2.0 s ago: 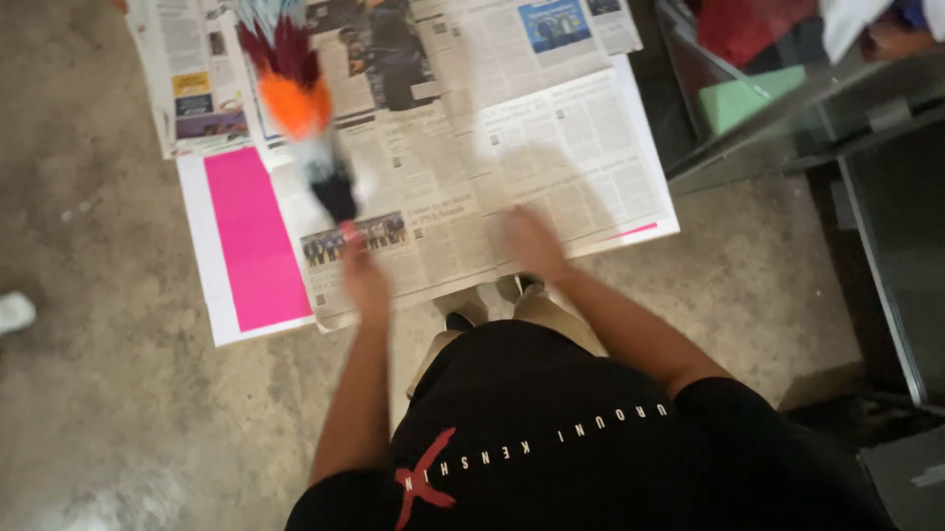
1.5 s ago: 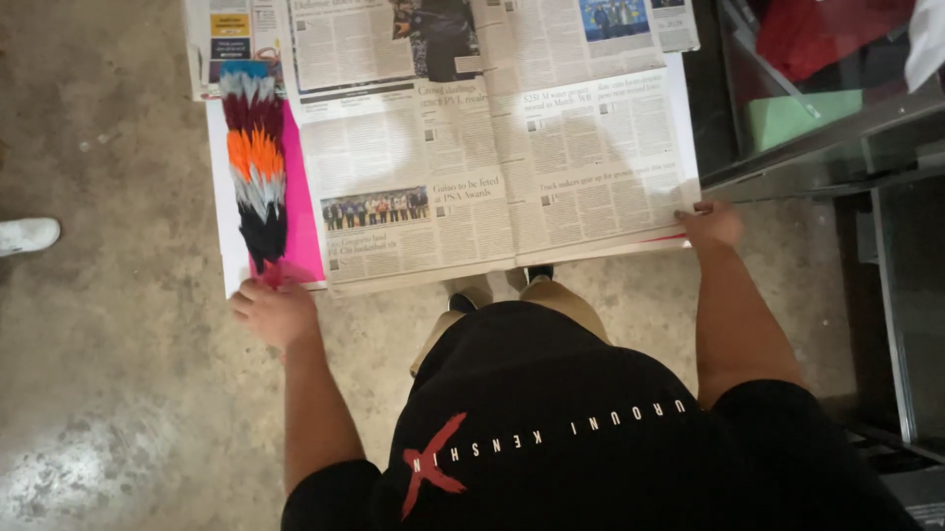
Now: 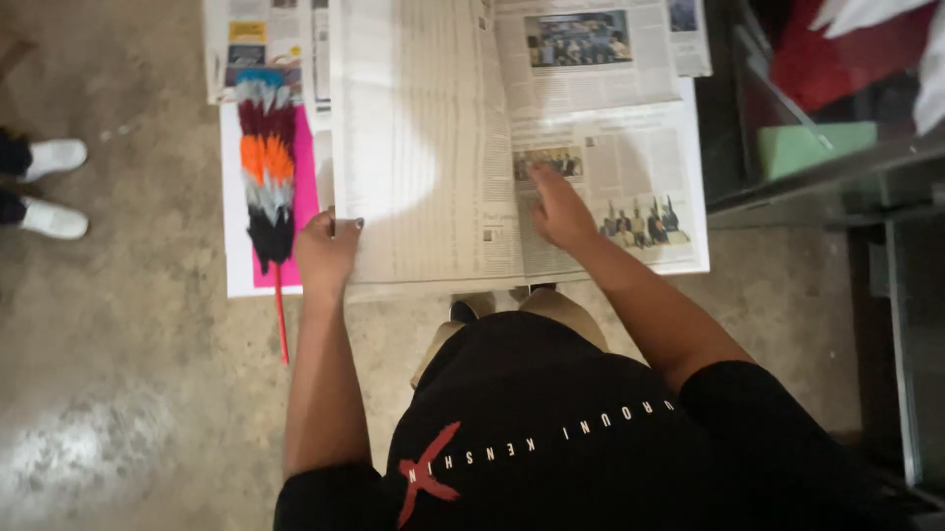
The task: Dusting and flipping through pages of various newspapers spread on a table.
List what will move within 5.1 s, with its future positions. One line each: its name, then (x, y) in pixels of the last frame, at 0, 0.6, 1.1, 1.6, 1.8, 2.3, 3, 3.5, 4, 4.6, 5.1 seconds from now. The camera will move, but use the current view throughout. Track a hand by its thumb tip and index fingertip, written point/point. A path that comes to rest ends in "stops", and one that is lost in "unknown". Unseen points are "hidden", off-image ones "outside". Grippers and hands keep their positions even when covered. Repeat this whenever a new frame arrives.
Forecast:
multicolored feather duster: (269, 183) (269, 183) (269, 183) (269, 183) (269, 183) (278, 183) (272, 251) (290, 218) (346, 84) (352, 48) (533, 94)
broadsheet newspaper with comics and photos: (506, 118) (493, 123) (495, 142) stops
left hand: (358, 221)/(356, 214) (346, 241)/(314, 230) (530, 282)/(509, 232) (412, 280)/(395, 252) (294, 285)/(239, 283) (311, 298)/(297, 287) (310, 348)/(305, 335) (303, 316)/(297, 301) (337, 192)/(330, 179) (365, 179)/(364, 168) (528, 271)/(533, 227)
right hand: (533, 202)/(527, 168) (496, 194)/(497, 158) (466, 93)/(472, 50) (467, 98)/(467, 54) (501, 189)/(501, 146) (500, 266)/(495, 227) (498, 229)/(500, 192) (510, 234)/(511, 197) (509, 244)/(514, 203) (507, 239)/(512, 203) (588, 216)/(587, 178)

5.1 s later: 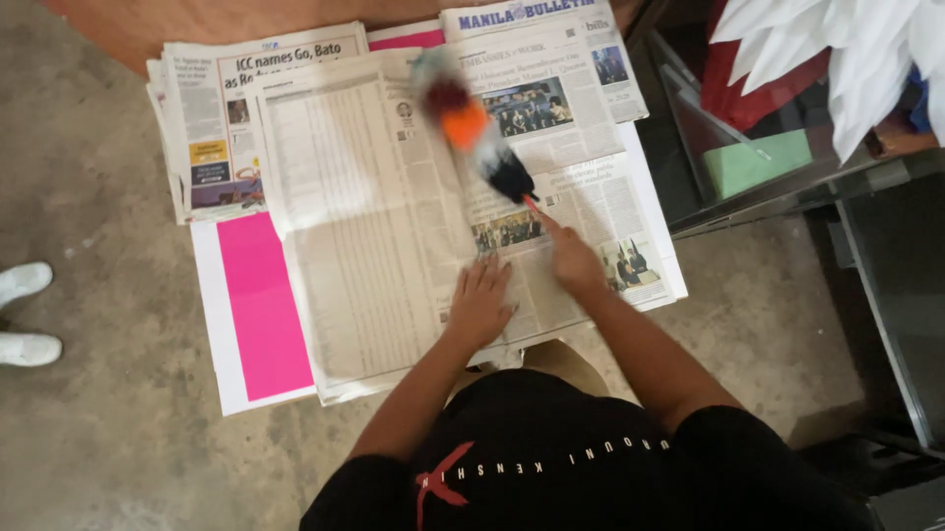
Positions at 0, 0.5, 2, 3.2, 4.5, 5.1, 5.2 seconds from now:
multicolored feather duster: (478, 143) (503, 195) (258, 277) (230, 326) stops
broadsheet newspaper with comics and photos: (458, 199) (458, 199) (458, 199) (461, 201) (419, 205) (417, 217) (417, 217)
left hand: (510, 303)/(506, 261) (515, 304)/(495, 261) (292, 366)/(274, 361) (511, 297)/(495, 259) (325, 394)/(326, 395) (483, 334)/(462, 298) (491, 345)/(467, 305)
right hand: (555, 241)/(546, 207) (597, 297)/(584, 269) (612, 248)/(631, 230) (602, 203)/(604, 208) (432, 235)/(423, 199) stops

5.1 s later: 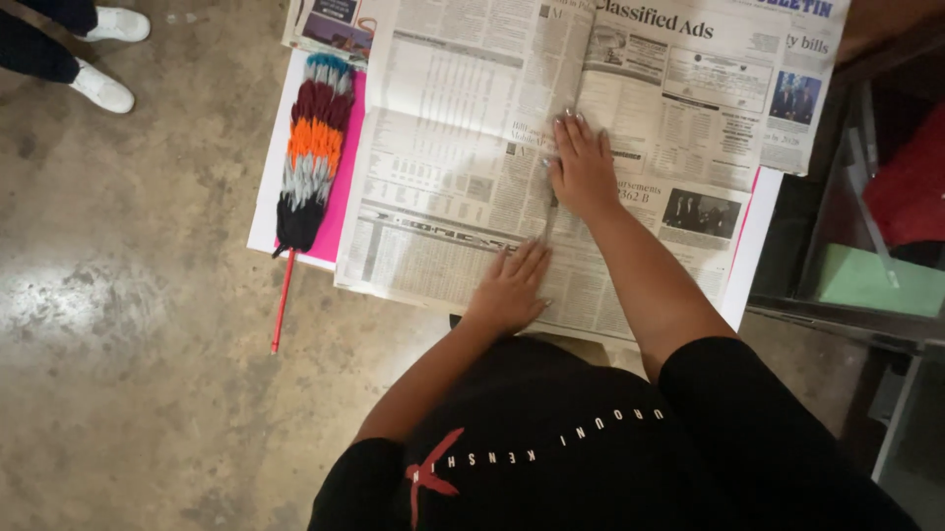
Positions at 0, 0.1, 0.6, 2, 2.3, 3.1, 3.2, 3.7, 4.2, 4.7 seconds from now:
multicolored feather duster: (310, 162) (310, 162) (310, 162) (390, 220) (477, 136) (374, 53) (356, 49) (622, 144) (631, 137) (577, 230)
left hand: (542, 296)/(541, 251) (544, 310)/(542, 260) (324, 234)/(267, 219) (348, 303)/(347, 295) (395, 227)/(406, 207) (360, 170)/(358, 141) (353, 167)/(347, 142) (538, 275)/(543, 253) (526, 309)/(537, 262) (532, 306)/(541, 253)
right hand: (552, 161)/(558, 121) (549, 161)/(557, 122) (549, 213)/(565, 169) (544, 274)/(564, 235) (540, 282)/(557, 241) (554, 235)/(565, 197) (552, 234)/(563, 195) (559, 236)/(558, 229) (643, 251)/(656, 219) (624, 341)/(626, 311)

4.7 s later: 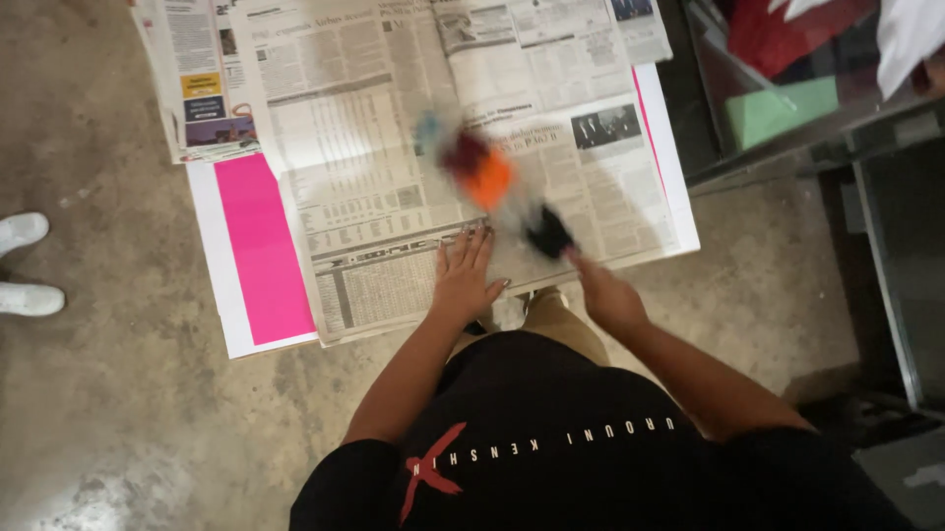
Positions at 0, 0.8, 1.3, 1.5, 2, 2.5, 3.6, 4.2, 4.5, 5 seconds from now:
multicolored feather duster: (502, 195) (664, 185) (349, 172) (286, 208) (265, 279) (265, 279) (265, 279) (265, 279) (265, 279) (245, 265)
broadsheet newspaper with comics and photos: (465, 133) (465, 133) (465, 133) (465, 133) (471, 135) (473, 137) (435, 175) (472, 169) (447, 136) (447, 136)
left hand: (504, 282)/(488, 234) (496, 280)/(481, 236) (418, 259)/(418, 251) (320, 300)/(306, 298) (321, 316)/(282, 308) (480, 298)/(471, 257) (390, 313)/(360, 294) (356, 341)/(356, 343) (327, 349)/(295, 361) (282, 344)/(259, 344)
right hand: (596, 271)/(585, 246) (676, 286)/(681, 271) (460, 283)/(453, 268) (555, 227)/(556, 219) (658, 228)/(679, 220) (669, 223)/(679, 212) (480, 185)/(472, 162) (458, 182)/(455, 146) (464, 185)/(463, 148) (477, 262)/(470, 226)

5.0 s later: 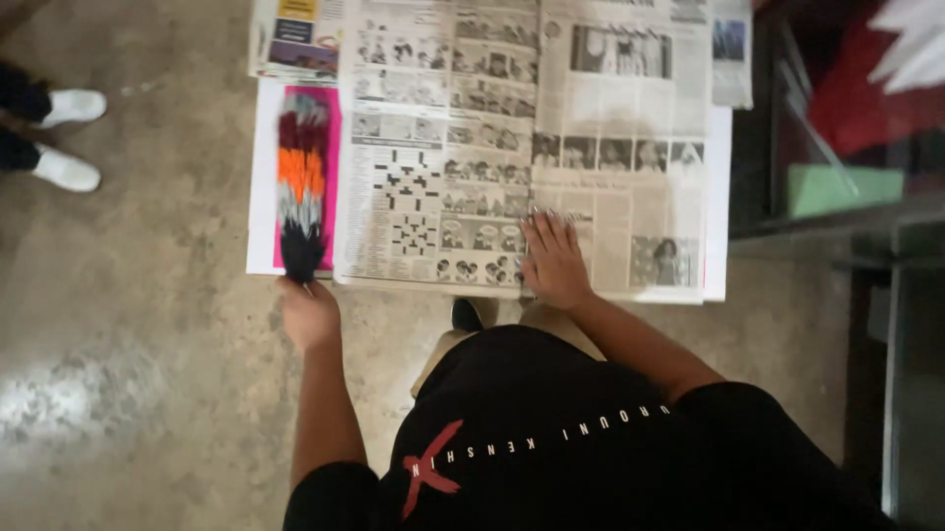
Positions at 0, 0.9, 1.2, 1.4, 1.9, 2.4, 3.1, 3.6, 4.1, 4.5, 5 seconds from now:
multicolored feather duster: (301, 196) (445, 236) (351, 219) (430, 152) (458, 42) (382, 26) (645, 86) (631, 182) (679, 254) (514, 133) (265, 221)
left hand: (313, 282)/(292, 275) (382, 324)/(381, 309) (332, 316)/(327, 305) (367, 242)/(367, 231) (393, 143)/(390, 116) (376, 145)/(376, 137) (540, 298)/(551, 253) (537, 295)/(548, 249) (542, 292)/(532, 239) (536, 260)/(534, 245) (310, 293)/(299, 287)
right hand: (524, 260)/(528, 223) (522, 258)/(527, 221) (523, 257)/(527, 220) (519, 259)/(525, 221) (523, 265)/(527, 224) (523, 259)/(533, 217) (645, 217)/(652, 176) (644, 313)/(642, 266) (664, 388)/(669, 348) (546, 285)/(551, 257) (684, 230)/(719, 226)

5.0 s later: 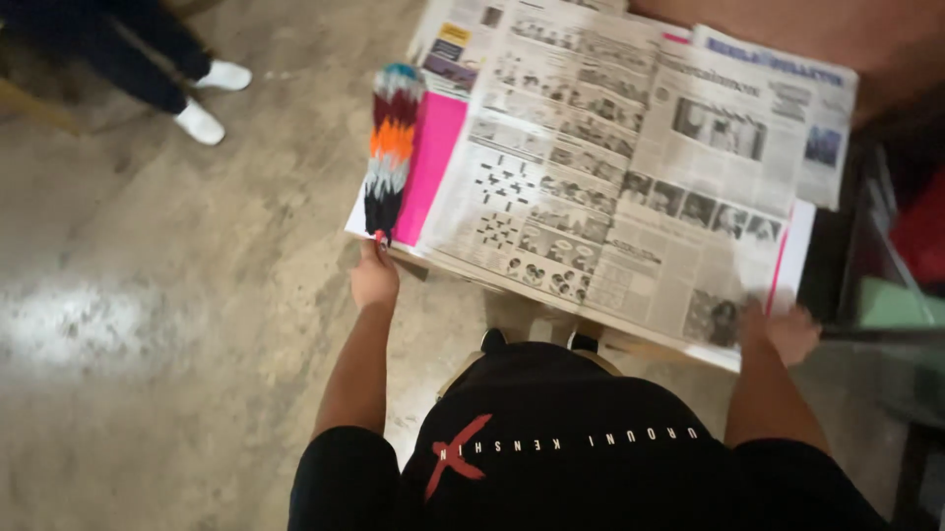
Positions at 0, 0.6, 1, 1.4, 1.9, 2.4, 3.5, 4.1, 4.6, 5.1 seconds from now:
multicolored feather duster: (388, 162) (409, 175) (409, 175) (409, 175) (409, 175) (409, 175) (409, 175) (409, 175) (403, 165) (723, 284)
broadsheet newspaper with comics and photos: (622, 170) (622, 170) (651, 179) (627, 180) (577, 148) (528, 163) (650, 164) (671, 179) (681, 174) (681, 174)
left hand: (385, 247)/(376, 239) (523, 283)/(537, 251) (595, 336)/(623, 290) (606, 346)/(641, 317) (590, 271)/(563, 217) (464, 267)/(464, 276) (533, 284)/(534, 284) (461, 248)/(453, 235) (369, 227)/(334, 229) (591, 294)/(590, 286)
right hand: (743, 296)/(779, 303) (747, 312)/(800, 334) (751, 320)/(780, 334) (722, 308)/(727, 312) (583, 187)/(584, 166) (540, 166)/(536, 155) (770, 138)/(796, 113) (672, 263)/(694, 229) (686, 309)/(713, 288) (669, 329)/(689, 311)

